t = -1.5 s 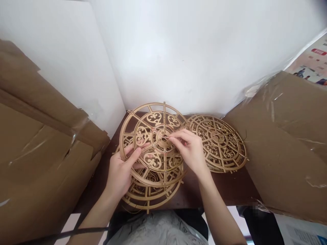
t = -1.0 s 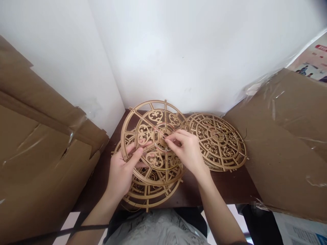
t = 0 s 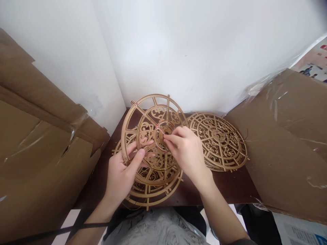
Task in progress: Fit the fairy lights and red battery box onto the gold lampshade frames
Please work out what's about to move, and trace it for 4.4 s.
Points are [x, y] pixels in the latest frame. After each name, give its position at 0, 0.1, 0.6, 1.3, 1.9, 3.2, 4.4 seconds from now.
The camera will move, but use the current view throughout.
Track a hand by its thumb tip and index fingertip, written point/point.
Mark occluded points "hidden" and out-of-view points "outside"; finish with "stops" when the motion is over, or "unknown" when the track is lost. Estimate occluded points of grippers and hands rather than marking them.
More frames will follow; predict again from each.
round gold ornate lampshade frame: [159, 137] [159, 137] [160, 137] [160, 137] [160, 137] [160, 137] [153, 149]
left hand: [145, 151]/[147, 140] [146, 151]/[147, 140] [146, 151]/[147, 140] [147, 150]/[147, 140] [145, 151]/[146, 139] [147, 153]/[148, 140] [144, 139]/[152, 138]
right hand: [168, 139]/[164, 142] [168, 138]/[162, 140] [167, 141]/[162, 141] [171, 138]/[169, 138] [169, 141]/[166, 141] [168, 140]/[164, 140] [156, 145]/[157, 146]

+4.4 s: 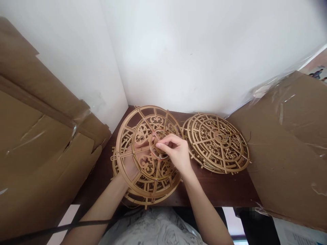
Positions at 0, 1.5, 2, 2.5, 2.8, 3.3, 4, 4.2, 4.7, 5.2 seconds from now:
left hand: [146, 137]/[153, 137] [150, 139]/[147, 134] [149, 137]/[150, 133] [149, 133]/[152, 133] [154, 134]/[155, 133] [130, 144]/[127, 135] [125, 149]/[126, 139] [121, 146]/[125, 136] [136, 126]/[135, 110] [147, 123]/[158, 119]

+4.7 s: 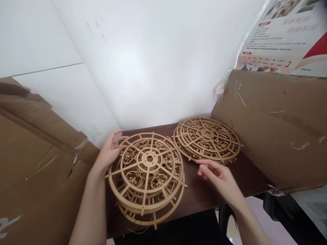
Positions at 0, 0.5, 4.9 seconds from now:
round gold ornate lampshade frame: [149, 160] [151, 166] [151, 166]
small red battery box: [170, 140] [170, 140] [155, 150]
left hand: [129, 144]/[126, 132] [139, 140]/[148, 134] [156, 151]/[157, 151]
right hand: [199, 165]/[194, 162] [171, 136]/[169, 135] unknown

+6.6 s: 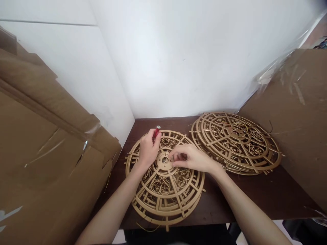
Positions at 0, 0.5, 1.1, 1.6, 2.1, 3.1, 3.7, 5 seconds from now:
small red battery box: [156, 133] [141, 129] [154, 132] [166, 145] [171, 147] [168, 142] [170, 147] [170, 146]
left hand: [161, 134]/[161, 136] [147, 129]/[147, 126] [163, 136]/[160, 136] [175, 158]/[171, 152] [178, 155]/[177, 155] [176, 148]/[173, 150] [177, 153]/[174, 154] [176, 153]/[173, 154]
right hand: [172, 166]/[169, 162] [174, 161]/[166, 150] [176, 156]/[171, 151] [175, 155]/[173, 156] [181, 140]/[178, 138] [177, 147]/[174, 147] [178, 147]/[180, 130] outside

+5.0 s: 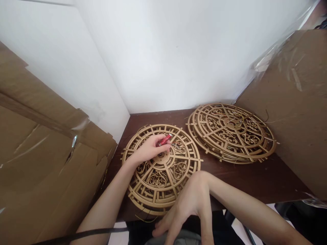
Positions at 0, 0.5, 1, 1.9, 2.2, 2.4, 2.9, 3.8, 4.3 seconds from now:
left hand: [172, 146]/[168, 148] [171, 144]/[169, 146] [172, 144]/[169, 146] [170, 142]/[168, 145] [170, 142]/[167, 145] [170, 143]/[167, 145] [170, 142]/[167, 144] [170, 143]/[168, 145] [168, 140]/[166, 141]
right hand: outside [205, 241]/outside [201, 242]/[170, 239] outside/[177, 234] outside/[170, 223] [176, 214]/[170, 214] [169, 214]/[168, 201] [181, 208]/[180, 209] [184, 199]/[181, 195]

